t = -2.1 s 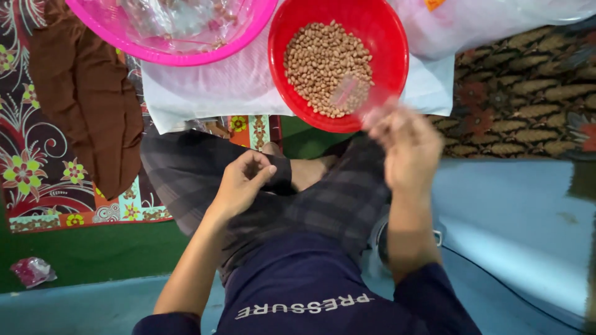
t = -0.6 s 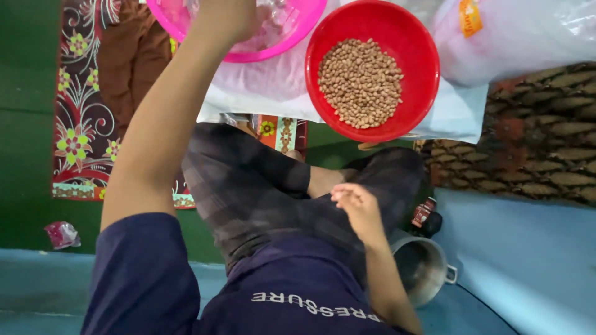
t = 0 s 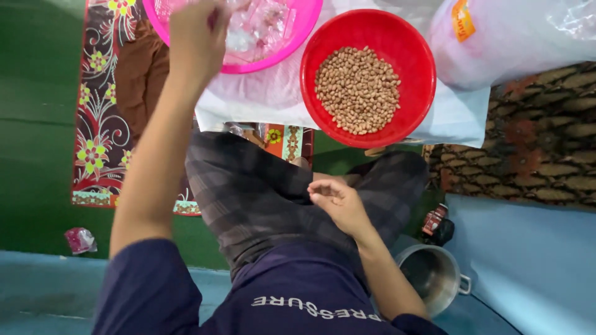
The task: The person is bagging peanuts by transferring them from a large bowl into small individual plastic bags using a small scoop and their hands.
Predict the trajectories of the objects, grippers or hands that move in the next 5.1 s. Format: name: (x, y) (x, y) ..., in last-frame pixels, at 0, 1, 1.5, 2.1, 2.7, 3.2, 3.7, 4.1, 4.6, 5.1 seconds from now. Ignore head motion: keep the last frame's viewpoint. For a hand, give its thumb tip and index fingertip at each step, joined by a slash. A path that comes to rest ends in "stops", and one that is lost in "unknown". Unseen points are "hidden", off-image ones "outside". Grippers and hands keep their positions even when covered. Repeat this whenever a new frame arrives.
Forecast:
small clear zip bag: hidden (307, 187) (305, 174) (309, 185) (305, 191) (306, 185) (385, 97) (405, 80) hidden hidden
left hand: (225, 12)/(229, 26) (295, 191)/(297, 191) (298, 191)/(297, 189) (307, 185)/(306, 194) (301, 191)/(299, 186) (297, 187)/(293, 178) (290, 168)/(287, 169) (290, 176)/(288, 173) (289, 178)/(288, 175) (250, 30)/(246, 13)
right hand: (312, 198)/(310, 182) (308, 191)/(311, 177) (304, 188)/(314, 184) (310, 186)/(312, 187) (307, 190)/(313, 196) (321, 184)/(322, 179) (410, 107)/(407, 97) (441, 78)/(438, 66) (548, 88)/(576, 67) (317, 199)/(313, 191)

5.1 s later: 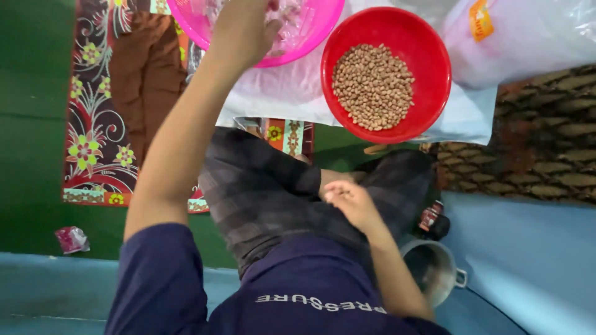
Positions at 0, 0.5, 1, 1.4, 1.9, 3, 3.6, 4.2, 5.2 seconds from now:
small clear zip bag: hidden hidden (322, 177) (327, 186) (318, 163) (319, 173) (320, 169) (324, 181) (422, 80)
left hand: (275, 29)/(273, 12) (279, 11)/(281, 8) (324, 174)/(329, 166) (321, 186)/(324, 178) (320, 185)/(318, 183) (313, 181)/(308, 187) (316, 176)/(314, 172) (315, 177)/(314, 174) (303, 173)/(305, 168)
right hand: (332, 197)/(328, 190) (326, 197)/(322, 191) (334, 169)/(335, 156) (325, 184)/(326, 179) (321, 180)/(334, 176) (322, 184)/(331, 193) (329, 174)/(340, 159) (339, 179)/(333, 175) (454, 78)/(454, 66)

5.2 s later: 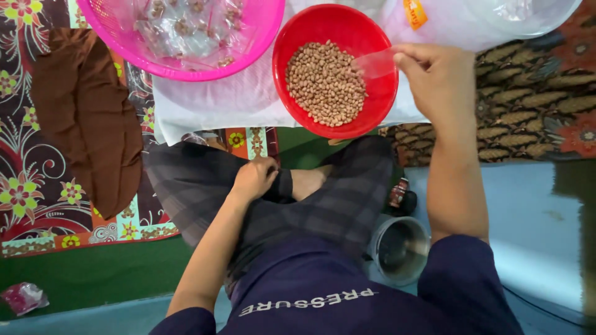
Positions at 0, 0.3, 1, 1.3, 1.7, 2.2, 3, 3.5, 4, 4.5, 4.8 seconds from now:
small clear zip bag: hidden hidden hidden hidden hidden (278, 150) (299, 167) (294, 178) (297, 183) (298, 183) (320, 154)
left hand: (273, 174)/(273, 168) (273, 176)/(272, 171) (250, 78)/(245, 75) (228, 16)/(219, 5) (229, 15)/(222, 12) (291, 159)/(280, 153) (297, 186)/(297, 184) (296, 189)/(295, 191) (291, 191)/(291, 186) (289, 185)/(288, 178) (279, 169)/(274, 167)
right hand: (404, 58)/(402, 47) (520, 3)/(518, 3) (350, 182)/(352, 177) (347, 163)/(350, 162) (351, 163)/(355, 162) (310, 186)/(310, 166) (298, 183)/(304, 178) (302, 185)/(300, 184) (298, 191)/(308, 193) (310, 177)/(307, 173) (346, 156)/(342, 144)

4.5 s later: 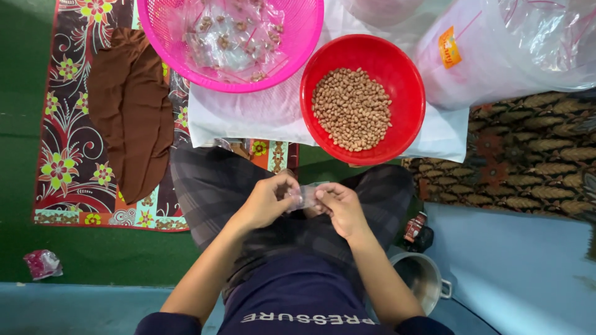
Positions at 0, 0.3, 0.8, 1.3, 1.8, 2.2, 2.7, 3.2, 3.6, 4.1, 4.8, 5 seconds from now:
small clear zip bag: (306, 197) (331, 173) (403, 108) hidden hidden hidden hidden hidden hidden hidden hidden hidden
small clear zip bag: hidden hidden hidden hidden hidden hidden hidden (285, 168) (299, 190) (305, 197) (311, 199) (312, 194)
left hand: (296, 198)/(297, 191) (290, 180)/(286, 178) (300, 189)/(297, 179) (302, 189)/(298, 178) (289, 119)/(290, 114) (241, 34)/(239, 30) (249, 37)/(240, 36) (284, 176)/(282, 172) (305, 208)/(299, 205) (300, 199)/(294, 203) (298, 201)/(297, 193) (296, 192)/(292, 185)
right hand: (319, 194)/(318, 189) (357, 179)/(356, 167) (421, 108)/(421, 97) outside (399, 179)/(399, 173) (343, 204)/(340, 198) (331, 202)/(327, 196) (302, 206)/(305, 196) (305, 200)/(306, 197) (307, 201)/(317, 207) (322, 196)/(317, 193) (336, 193)/(334, 185)

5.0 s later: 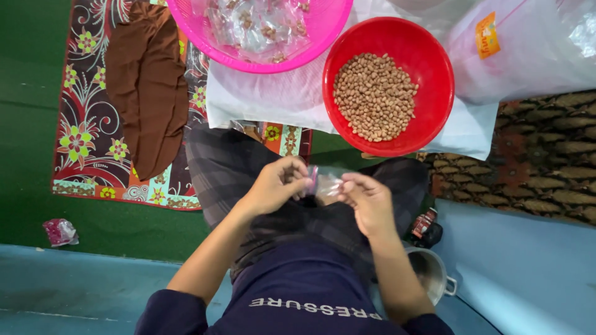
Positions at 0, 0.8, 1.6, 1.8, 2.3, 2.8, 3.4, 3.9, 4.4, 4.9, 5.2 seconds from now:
small clear zip bag: (325, 184) (461, 82) hidden hidden hidden hidden hidden hidden hidden hidden hidden
small clear zip bag: hidden hidden hidden hidden hidden (324, 156) (312, 183) (307, 171) (316, 183) stops
left hand: (309, 182)/(306, 174) (295, 178)/(296, 163) (294, 133)/(293, 126) (276, 37)/(273, 22) (265, 22)/(265, 17) (313, 161)/(303, 151) (304, 184)/(302, 183) (312, 193)/(308, 190) (312, 185)/(309, 191) (310, 192)/(307, 188) (309, 185)/(307, 179)
right hand: (349, 185)/(348, 177) (501, 79)/(507, 62) (433, 177)/(432, 179) (376, 193)/(372, 187) (345, 199)/(343, 193) (316, 173)/(321, 156) (310, 183)/(313, 179) (311, 187)/(314, 183) (316, 186)/(316, 189) (311, 191)/(316, 196) (316, 190)/(325, 193)

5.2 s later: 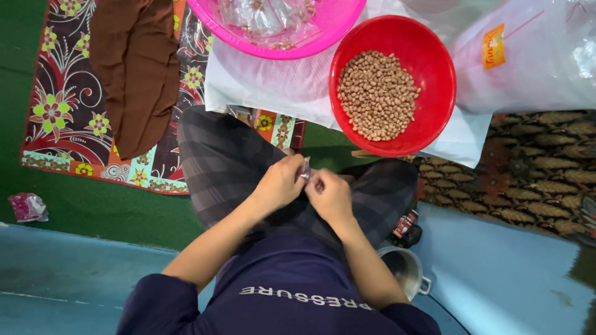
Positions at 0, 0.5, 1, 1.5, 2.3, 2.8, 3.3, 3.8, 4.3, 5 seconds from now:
small clear zip bag: (306, 171) (313, 179) (405, 107) hidden hidden hidden hidden hidden hidden hidden
small clear zip bag: hidden hidden hidden hidden hidden hidden (322, 140) (301, 180) (318, 176) (309, 177)
left hand: (302, 177)/(300, 171) (302, 178)/(302, 170) (287, 174)/(287, 162) (289, 173)/(288, 166) (301, 100)/(294, 95) (274, 26)/(275, 10) (307, 148)/(317, 142) (291, 184)/(293, 182) (310, 189)/(308, 188) (301, 190)/(300, 185)
right hand: (308, 183)/(317, 186) (332, 181)/(334, 176) (434, 114)/(438, 110) (545, 89)/(547, 86) (366, 184)/(359, 181) (346, 179)/(342, 175) (307, 193)/(339, 150) (308, 182)/(314, 172) (314, 183)/(314, 182) (306, 189)/(314, 195)

